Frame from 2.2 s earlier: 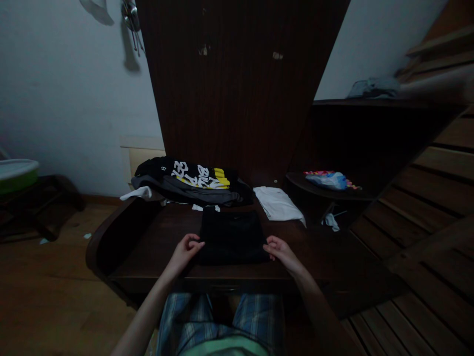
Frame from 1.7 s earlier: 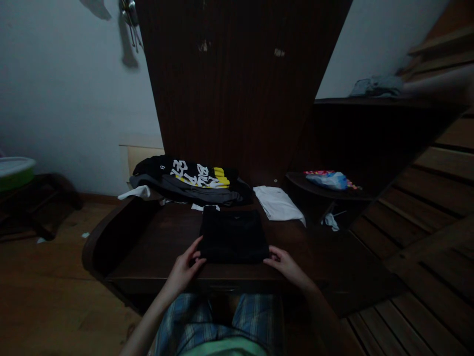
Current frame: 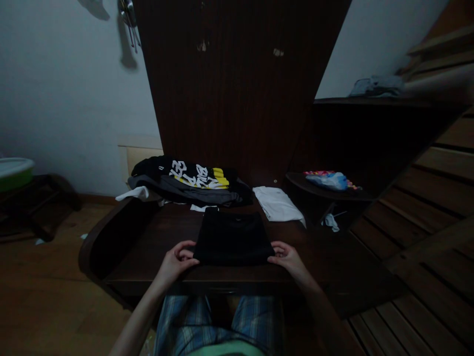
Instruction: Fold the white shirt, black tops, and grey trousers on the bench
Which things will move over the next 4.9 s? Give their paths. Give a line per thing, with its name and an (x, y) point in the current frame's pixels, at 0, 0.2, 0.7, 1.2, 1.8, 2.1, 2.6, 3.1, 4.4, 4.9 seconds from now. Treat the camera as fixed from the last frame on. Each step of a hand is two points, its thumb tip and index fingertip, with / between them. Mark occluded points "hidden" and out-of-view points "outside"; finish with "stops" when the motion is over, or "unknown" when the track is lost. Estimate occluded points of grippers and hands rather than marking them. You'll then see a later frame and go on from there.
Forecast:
plain black folded top: (233, 239) (233, 240) (232, 239) (233, 239) (231, 239) (232, 239) (232, 237) (232, 237) (230, 236) (268, 216)
left hand: (199, 261)/(195, 246) (199, 260)/(191, 250) (199, 260)/(191, 251) (201, 249)/(195, 254) (198, 248)/(191, 249) (201, 238)/(195, 237) (202, 238)/(193, 237) (206, 217)/(201, 217) (212, 232)/(207, 227) (243, 212)/(239, 202)
right hand: (267, 260)/(268, 249) (269, 258)/(272, 249) (270, 254)/(270, 244) (265, 253)/(264, 253) (265, 248)/(273, 250) (262, 233)/(266, 235) (261, 234)/(270, 234) (257, 219)/(265, 222) (249, 232)/(251, 227) (289, 209)/(294, 202)

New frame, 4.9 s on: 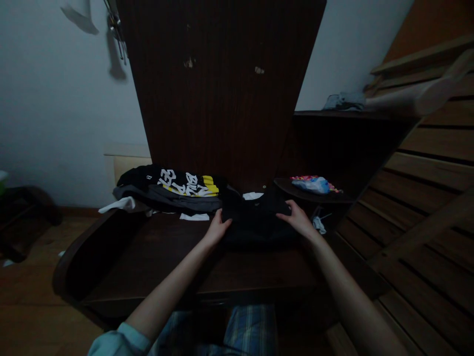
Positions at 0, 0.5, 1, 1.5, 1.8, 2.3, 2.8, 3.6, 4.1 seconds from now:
plain black folded top: (256, 222) (273, 199) (271, 207) (271, 211) (272, 212) (265, 210) stops
left hand: (232, 219)/(228, 209) (261, 203)/(257, 193) (266, 225)/(271, 217) (260, 226)/(265, 221) (259, 228)/(264, 221) (256, 227)/(261, 221) (252, 225)/(256, 215) (187, 213)/(191, 212) (187, 214)/(192, 213)
right hand: (276, 214)/(281, 207) (294, 193)/(296, 185) (288, 209)/(288, 202) (291, 213)/(296, 206) (296, 215)/(299, 216) (271, 211)/(272, 205) (269, 225)/(258, 214) (257, 222)/(258, 211) (253, 218)/(249, 216)

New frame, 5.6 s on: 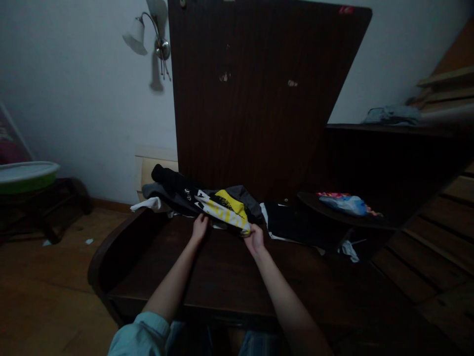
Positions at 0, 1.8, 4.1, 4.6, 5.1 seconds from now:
black T-shirt with yellow and white print: (207, 204) (227, 240) (261, 271) (268, 281) (258, 280)
left hand: (207, 214)/(210, 214) (215, 215)/(219, 218) (216, 217)/(215, 214) (223, 225)/(225, 212) (234, 256)/(226, 254)
right hand: (247, 225)/(242, 224) (249, 218)/(246, 225) (299, 244)/(297, 235) (279, 245)/(274, 240) (246, 233)/(246, 235)

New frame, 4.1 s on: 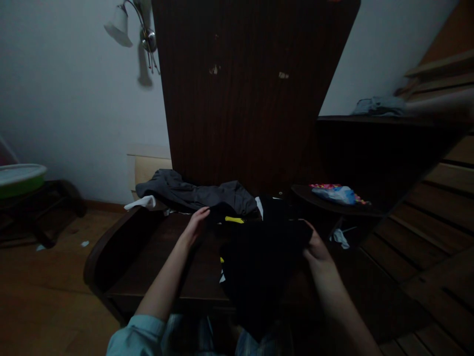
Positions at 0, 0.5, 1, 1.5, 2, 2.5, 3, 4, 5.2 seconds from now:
black T-shirt with yellow and white print: (256, 262) (263, 271) (253, 271) (237, 278) (233, 276) (233, 278) (234, 283) (243, 305) (260, 260)
left hand: (211, 213)/(211, 210) (219, 221)/(221, 208) (230, 250)/(222, 248) (182, 244)/(180, 251) (199, 253)/(197, 241) (186, 246)/(189, 245) (196, 245)/(198, 237) (235, 237)/(236, 234) (162, 170)/(158, 170)
right hand: (292, 235)/(290, 227) (273, 238)/(269, 232) (242, 228)/(242, 230) (296, 227)/(290, 228) (285, 256)/(283, 257) (290, 256)/(287, 258) (253, 234)/(253, 227) (227, 265)/(228, 256) (323, 186)/(321, 189)

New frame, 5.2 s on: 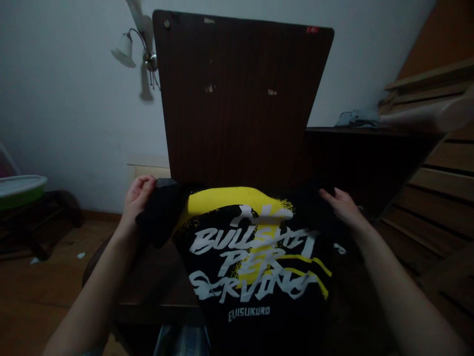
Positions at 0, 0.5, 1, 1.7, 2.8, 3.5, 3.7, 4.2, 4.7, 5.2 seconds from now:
black T-shirt with yellow and white print: (252, 262) (231, 291) (230, 292) (229, 294) (226, 300) (226, 298) (226, 300) (225, 296) stops
left hand: (160, 179)/(157, 179) (222, 264)/(222, 250) (218, 266)/(217, 249) (215, 271)/(214, 251) (213, 245)/(209, 232) (208, 244)/(208, 235) (208, 245)/(209, 240) (209, 241)/(211, 232) (170, 246)/(168, 245) (170, 244)/(160, 245)
right hand: (310, 190)/(310, 193) (246, 263)/(242, 252) (281, 242)/(278, 241) (242, 244)/(239, 234) (247, 247)/(249, 236) (247, 247)/(250, 236) (248, 249)/(251, 238) (217, 250)/(217, 238) stops

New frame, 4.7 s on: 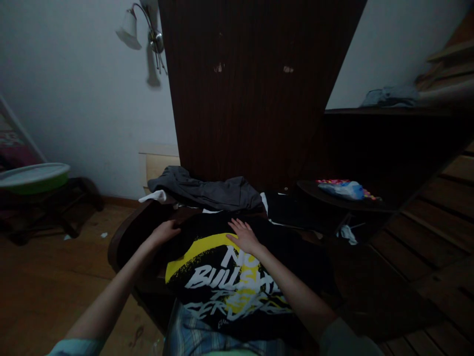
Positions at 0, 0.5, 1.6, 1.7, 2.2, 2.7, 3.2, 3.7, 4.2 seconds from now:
left hand: (181, 230)/(180, 229) (181, 228)/(172, 229) (201, 256)/(205, 234) (196, 272)/(201, 244) (184, 265)/(189, 257) (179, 267)/(180, 264) (178, 271)/(186, 265) (187, 274)/(201, 264) (210, 243)/(215, 242)

